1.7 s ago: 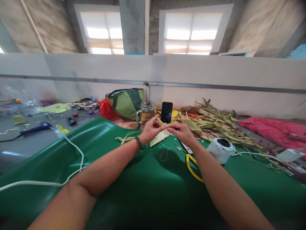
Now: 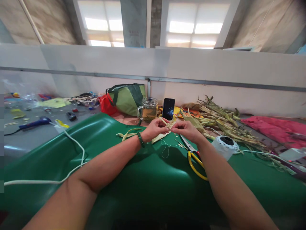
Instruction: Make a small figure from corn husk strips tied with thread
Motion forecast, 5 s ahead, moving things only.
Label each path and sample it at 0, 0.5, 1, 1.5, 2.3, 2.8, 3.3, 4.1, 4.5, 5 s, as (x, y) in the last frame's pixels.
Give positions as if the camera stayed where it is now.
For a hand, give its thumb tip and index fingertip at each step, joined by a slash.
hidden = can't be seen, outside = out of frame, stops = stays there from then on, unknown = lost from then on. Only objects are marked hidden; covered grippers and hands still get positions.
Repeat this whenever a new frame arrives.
left hand: (172, 132)/(169, 124) (172, 133)/(169, 126) (170, 133)/(169, 124) (172, 135)/(170, 126) (171, 136)/(171, 124) (175, 134)/(173, 124) (174, 133)/(172, 121) (175, 136)/(177, 120) (170, 128)/(170, 112) (174, 135)/(175, 118)
right hand: (170, 130)/(172, 132) (170, 132)/(171, 135) (170, 131)/(175, 132) (171, 134)/(169, 127) (172, 135)/(172, 132) (171, 132)/(175, 129) (173, 131)/(171, 131) (174, 135)/(177, 131) (184, 118)/(185, 120) (173, 130)/(176, 127)

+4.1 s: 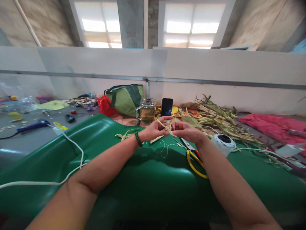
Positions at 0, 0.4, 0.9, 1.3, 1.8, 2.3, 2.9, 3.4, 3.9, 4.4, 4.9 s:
left hand: (173, 136)/(175, 119) (168, 127)/(168, 112) (172, 135)/(172, 118) (168, 122)/(167, 121) (173, 132)/(171, 132) (173, 131)/(168, 127) (173, 127)/(166, 128) (173, 129)/(167, 129) (172, 126)/(167, 127) stops
right hand: (172, 134)/(175, 131) (182, 117)/(183, 120) (171, 130)/(174, 126) (172, 126)/(177, 123) (168, 126)/(171, 127) (168, 127)/(172, 130) (168, 132)/(168, 131) (168, 131)/(172, 131) (168, 129)/(168, 127) (167, 129)/(169, 130) (166, 128)/(168, 130)

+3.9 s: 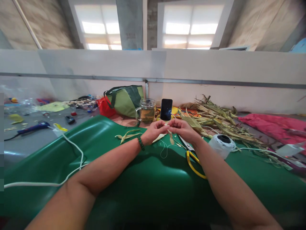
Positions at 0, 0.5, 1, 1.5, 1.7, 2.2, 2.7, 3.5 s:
left hand: (171, 126)/(166, 128) (172, 127)/(165, 128) (171, 125)/(164, 127) (171, 133)/(166, 131) (169, 135)/(166, 132) (171, 129)/(164, 131) (173, 138)/(174, 134) (172, 141)/(169, 141)
right hand: (167, 129)/(168, 127) (166, 129)/(169, 131) (165, 128)/(168, 130) (166, 129)/(169, 129) (166, 130)/(167, 128) (166, 132)/(169, 127) (172, 126)/(174, 122) (167, 134)/(167, 128)

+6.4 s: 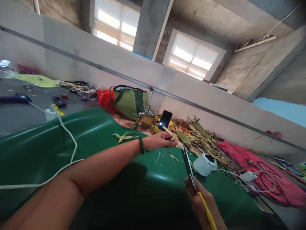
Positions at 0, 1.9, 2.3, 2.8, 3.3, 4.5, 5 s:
small knotted corn husk figure: (173, 137) (176, 137) (172, 136) (179, 150) (179, 153) (176, 141) (176, 141)
scissors with yellow and red handles: (194, 185) hidden hidden (205, 161) (200, 158) (190, 180) (191, 182)
left hand: (181, 146)/(174, 146) (179, 137)/(175, 140) (177, 138)/(173, 136) (181, 153)/(174, 152) (184, 160)/(175, 156) (184, 144)/(173, 144) (184, 145)/(173, 145)

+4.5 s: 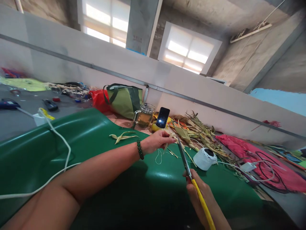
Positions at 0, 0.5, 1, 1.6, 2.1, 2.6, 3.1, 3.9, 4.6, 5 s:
small knotted corn husk figure: (174, 138) (173, 138) (170, 135) (168, 128) (167, 132) (167, 134) (168, 132) (172, 131) (211, 141) (245, 157)
scissors with yellow and red handles: (190, 177) (191, 179) (201, 173) (173, 157) stops
left hand: (182, 141)/(170, 142) (182, 142)/(171, 142) (177, 135)/(172, 138) (172, 131)/(170, 133) (172, 135)/(168, 138) (171, 137)/(165, 141) (170, 134)/(164, 133) (170, 143)/(165, 144) (168, 144)/(166, 149) (167, 139)/(162, 143)
right hand: (188, 181)/(182, 177) (188, 182)/(183, 182) (191, 169)/(191, 171) (175, 153)/(175, 153) (167, 129)/(167, 131) (167, 131)/(166, 134) (173, 127)/(169, 129) (173, 128)/(173, 130) (208, 138)/(217, 131) (236, 151)/(244, 154)

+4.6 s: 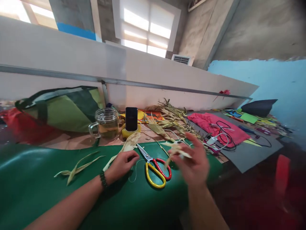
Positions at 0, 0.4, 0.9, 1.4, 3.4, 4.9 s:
small knotted corn husk figure: (176, 151) (209, 137) hidden hidden hidden hidden
left hand: (139, 157)/(139, 161) (136, 151)/(134, 155) (136, 152)/(134, 155) (136, 155)/(136, 159) (135, 155)/(135, 159) (126, 143)/(126, 143)
right hand: (172, 150)/(181, 135) (202, 136)/(208, 134) (208, 148)/(206, 150) (189, 137)/(189, 135) unknown

